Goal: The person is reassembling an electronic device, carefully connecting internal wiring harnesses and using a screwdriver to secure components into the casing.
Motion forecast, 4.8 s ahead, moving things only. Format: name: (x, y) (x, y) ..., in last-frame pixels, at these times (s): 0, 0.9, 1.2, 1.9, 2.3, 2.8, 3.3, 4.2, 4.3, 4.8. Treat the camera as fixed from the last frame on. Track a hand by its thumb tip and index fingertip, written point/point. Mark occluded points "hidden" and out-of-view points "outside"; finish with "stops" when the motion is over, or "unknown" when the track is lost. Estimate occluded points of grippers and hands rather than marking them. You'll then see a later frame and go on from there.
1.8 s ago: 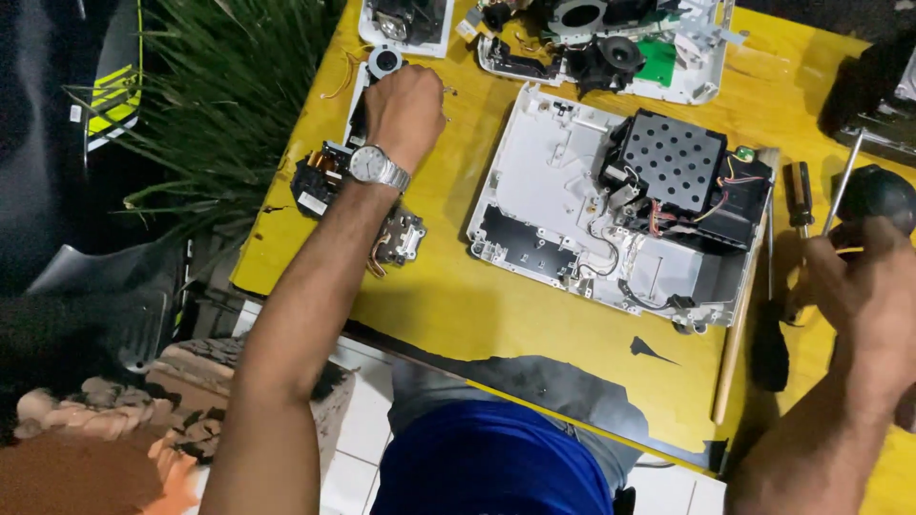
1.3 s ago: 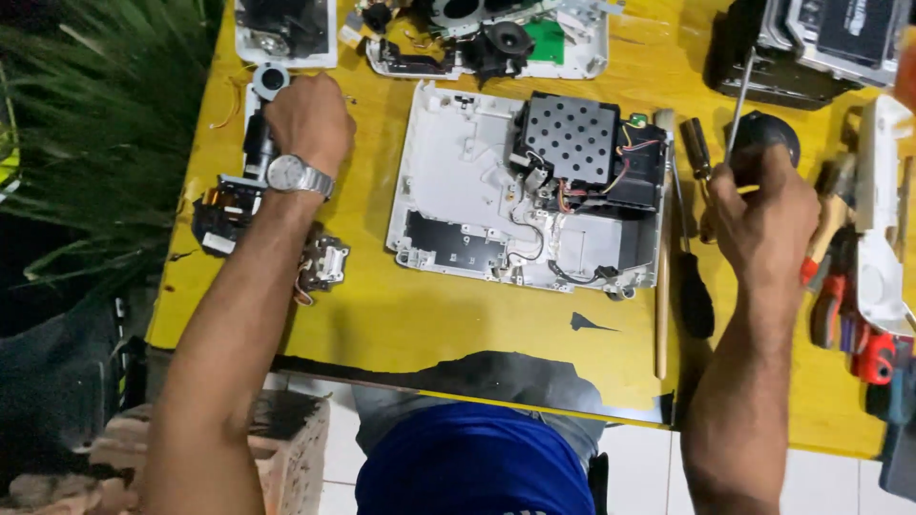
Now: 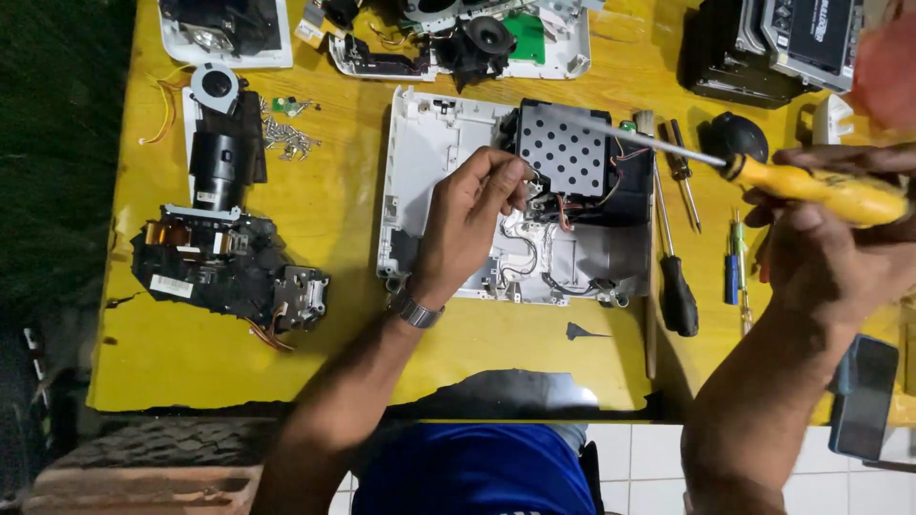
yellow-handled screwdriver: (733, 167) (716, 191) (711, 185) (715, 186) (664, 167) (626, 166) (618, 168) (603, 176) (603, 180) (596, 184)
left hand: (518, 171)/(529, 177) (515, 192)/(528, 181) (514, 194)/(527, 180) (527, 204)/(551, 186) (516, 203)/(544, 180) (501, 204)/(529, 181) (498, 207)/(528, 186) (490, 229)/(513, 209) (485, 231)/(506, 214) (493, 227)/(503, 211)
right hand: (802, 205)/(837, 168) (835, 185)/outside (831, 167)/(882, 152) (829, 167)/(893, 119) (718, 136)/(788, 78) (651, 130)/(699, 86) (632, 145)/(677, 93) (601, 181)/(629, 136) (593, 188)/(641, 121) (630, 175)/(619, 131)

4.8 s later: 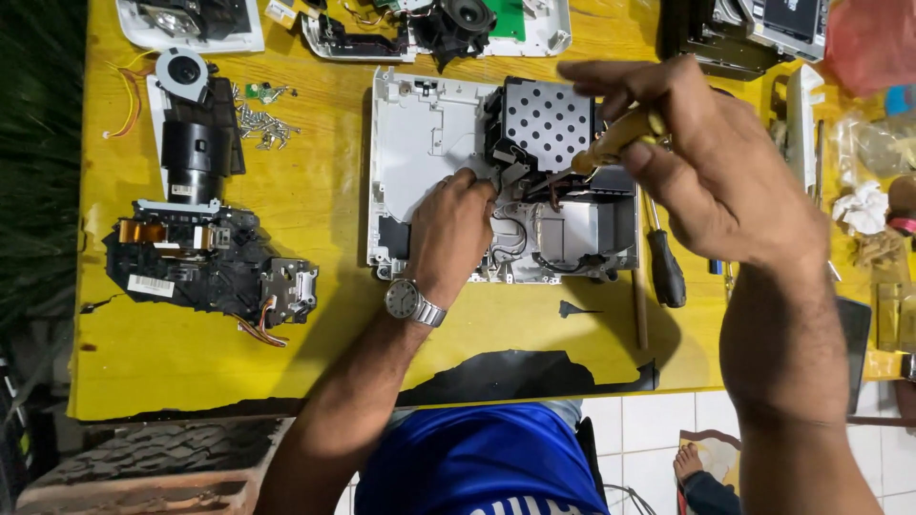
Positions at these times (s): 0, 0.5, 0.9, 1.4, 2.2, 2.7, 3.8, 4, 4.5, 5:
yellow-handled screwdriver: (591, 157) (586, 159) (590, 157) (593, 163) (589, 173) (585, 172) (581, 177) (586, 171) (577, 171) (596, 149)
left hand: (484, 211)/(492, 194) (475, 218)/(494, 195) (484, 226)/(496, 209) (486, 235)/(482, 241) (485, 213)/(479, 193) (479, 202)/(477, 163) (477, 199)/(475, 180) (474, 204)/(478, 188) (475, 208)/(476, 199) (488, 206)/(482, 187)
right hand: (627, 144)/(614, 101) (626, 146)/(616, 84) (607, 144)/(614, 103) (602, 148)/(631, 99) (591, 168)/(609, 142) (607, 163)/(639, 131) (593, 192)/(629, 136) (589, 167)/(649, 118) (585, 162)/(622, 111) (586, 118)/(662, 69)

